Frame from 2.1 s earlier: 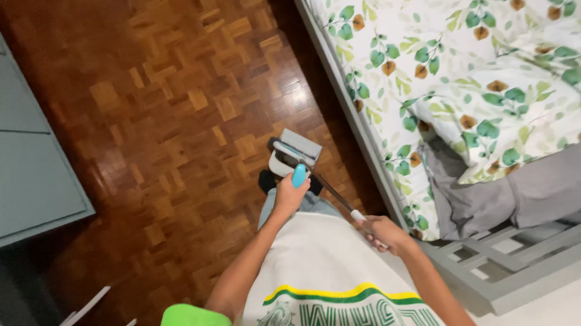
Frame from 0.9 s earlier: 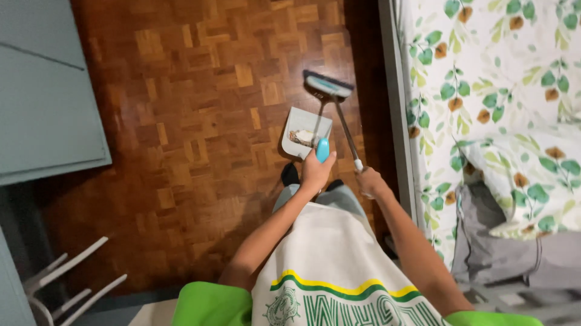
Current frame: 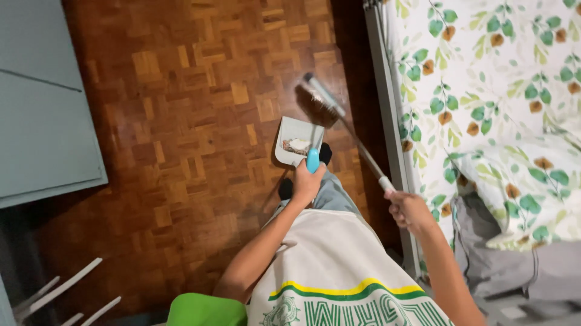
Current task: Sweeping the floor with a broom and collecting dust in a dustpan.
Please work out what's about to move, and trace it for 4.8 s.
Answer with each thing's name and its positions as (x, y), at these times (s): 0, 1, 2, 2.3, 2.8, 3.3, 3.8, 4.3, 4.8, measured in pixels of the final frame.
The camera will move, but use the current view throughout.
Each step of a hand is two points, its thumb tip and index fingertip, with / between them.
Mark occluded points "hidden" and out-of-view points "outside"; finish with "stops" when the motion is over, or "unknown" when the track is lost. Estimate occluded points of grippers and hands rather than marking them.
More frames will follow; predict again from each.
white and blue broom with metal handle: (344, 120) (336, 106) (306, 31) (282, 37) (278, 41) outside outside outside outside
white dustpan with blue handle grip: (299, 144) (313, 103) (278, 64) (252, 56) (242, 38) outside outside outside outside
left hand: (324, 165)/(315, 170) (325, 106)/(315, 111) (300, 82)/(290, 83) (283, 66)/(274, 67) (272, 31)/(259, 31) (276, 9)/(263, 10) outside outside outside
right hand: (392, 192)/(387, 197) (378, 158)/(386, 161) (352, 80)/(354, 85) (317, 73)/(320, 80) (316, 70)/(321, 76) outside (343, 7)/(349, 13) outside outside

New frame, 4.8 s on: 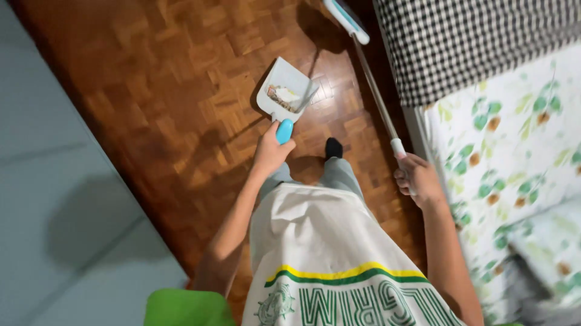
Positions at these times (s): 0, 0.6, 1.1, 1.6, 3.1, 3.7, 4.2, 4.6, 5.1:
white and blue broom with metal handle: (361, 57) (362, 130) (290, 131) (290, 114) outside outside outside outside outside
white dustpan with blue handle grip: (285, 92) (292, 116) (286, 109) (261, 93) outside outside outside outside outside
left hand: (293, 144)/(288, 129) (288, 131)/(287, 119) (268, 140)/(272, 128) (246, 132)/(244, 123) (278, 28)/(271, 25) outside outside outside outside
right hand: (400, 155)/(398, 156) (336, 182)/(333, 183) (332, 197)/(325, 205) (333, 196)/(329, 200) (357, 42)/(360, 46) outside outside outside outside

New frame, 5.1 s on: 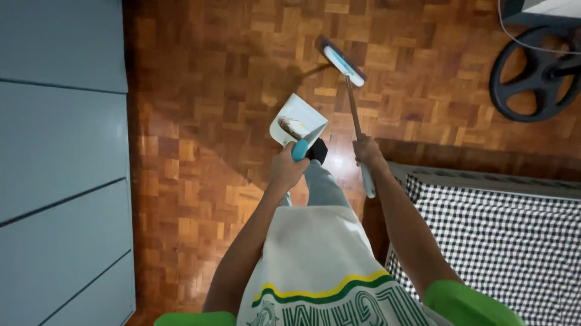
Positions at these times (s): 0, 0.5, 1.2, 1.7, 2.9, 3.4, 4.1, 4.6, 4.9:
white and blue broom with metal handle: (350, 93) (337, 136) (370, 53) (323, 67) outside outside outside outside outside
white dustpan with blue handle grip: (298, 124) (321, 111) (320, 87) (298, 48) (242, 15) outside outside outside outside
left hand: (307, 163)/(301, 152) (326, 144)/(319, 135) (325, 119)/(314, 107) (313, 78)/(304, 69) (257, 43)/(245, 40) (275, 17)/(260, 15) outside outside outside
right hand: (350, 144)/(354, 147) (350, 175)/(354, 172) (372, 104)/(373, 98) (333, 131)/(341, 127) (310, 50)/(315, 54) (361, 29)/(364, 34) (372, 6)/(372, 7) (375, 11)/(374, 19) outside

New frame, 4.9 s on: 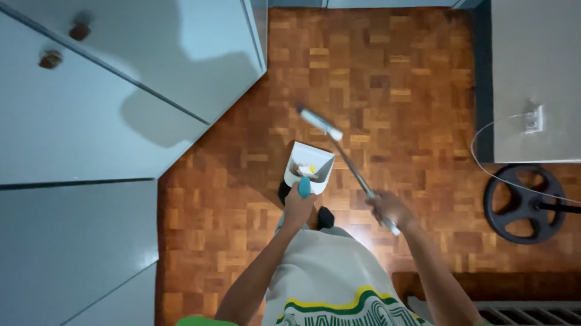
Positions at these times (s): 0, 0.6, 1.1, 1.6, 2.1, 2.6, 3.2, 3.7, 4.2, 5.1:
white and blue broom with metal handle: (340, 149) (306, 138) (301, 158) (327, 89) (334, 91) (336, 102) (339, 38) (334, 71) (325, 37) (318, 13)
white dustpan with blue handle grip: (309, 168) (276, 146) (273, 145) (286, 108) (312, 77) (322, 68) (327, 49) (320, 35) (304, 13) outside
left hand: (317, 195)/(300, 181) (296, 168)/(286, 158) (290, 165)/(283, 157) (299, 134)/(292, 130) (326, 98)/(314, 98) (335, 77)/(319, 78) (340, 64)/(327, 68) (337, 32)/(323, 42) (319, 22)/(311, 27) outside
right hand: (370, 199)/(369, 195) (333, 198)/(334, 188) (345, 211)/(342, 209) (351, 148)/(353, 146) (353, 138)/(357, 136) (377, 138)/(377, 142) (370, 87)/(369, 92) (366, 114)/(369, 119) (361, 79)/(367, 86) (343, 53)/(342, 59)

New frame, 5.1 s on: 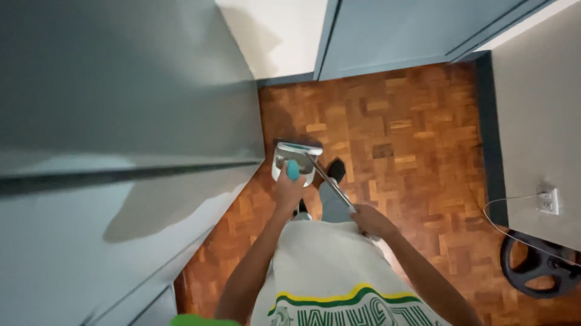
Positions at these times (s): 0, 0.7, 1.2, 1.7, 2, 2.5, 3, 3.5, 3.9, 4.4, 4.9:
white and blue broom with metal handle: (317, 167) (416, 124) (402, 147) (409, 143) (439, 126) (456, 125) (410, 139) (513, 112) (472, 113) (454, 123) (511, 124)
white dustpan with blue handle grip: (294, 165) (363, 118) (401, 121) (413, 114) (423, 97) (440, 95) (454, 101) (496, 92) (506, 87) (513, 77) (543, 73)
left hand: (307, 177)/(288, 163) (370, 147)/(362, 139) (405, 136)/(396, 123) (401, 133)/(397, 124) (403, 118)/(403, 110) (427, 111)/(428, 104) (432, 114)/(428, 108) (473, 110)/(468, 103) (490, 106)/(480, 97) (510, 93)/(505, 89) (522, 80)/(521, 82)
right hand: (349, 218)/(347, 213) (393, 180)/(400, 181) (396, 204)/(396, 208) (409, 197)/(401, 200) (414, 181)/(406, 184) (406, 159)/(401, 166) (387, 197)/(383, 195) (476, 156)/(467, 162) (429, 158)/(429, 157) (410, 162)/(410, 166) (445, 138)/(434, 143)

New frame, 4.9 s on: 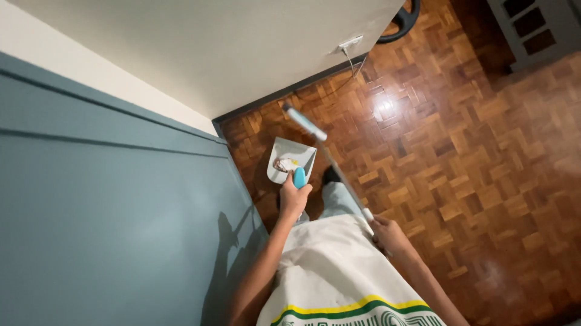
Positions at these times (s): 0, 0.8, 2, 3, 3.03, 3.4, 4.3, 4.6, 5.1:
white and blue broom with metal handle: (325, 149) (359, 129) (433, 113) (443, 108) (446, 110) (504, 103) (495, 79) (548, 58) (555, 15)
white dustpan with blue handle grip: (290, 162) (334, 115) (414, 84) (415, 57) (416, 56) (442, 45) (509, 40) (528, 29) outside
left hand: (308, 186)/(300, 174) (336, 131)/(329, 121) (411, 103)/(397, 100) (420, 74)/(409, 78) (421, 72)/(410, 76) (445, 53)/(433, 60) (512, 45)/(499, 52) (528, 37)/(513, 45) (538, 9)/(524, 17)
right hand: (368, 222)/(368, 220) (369, 183)/(373, 190) (413, 158)/(419, 165) (408, 158)/(404, 168) (412, 159)/(408, 167) (466, 145)/(464, 149) (503, 135)/(492, 142) (539, 117)/(529, 121) (518, 57)/(512, 71)

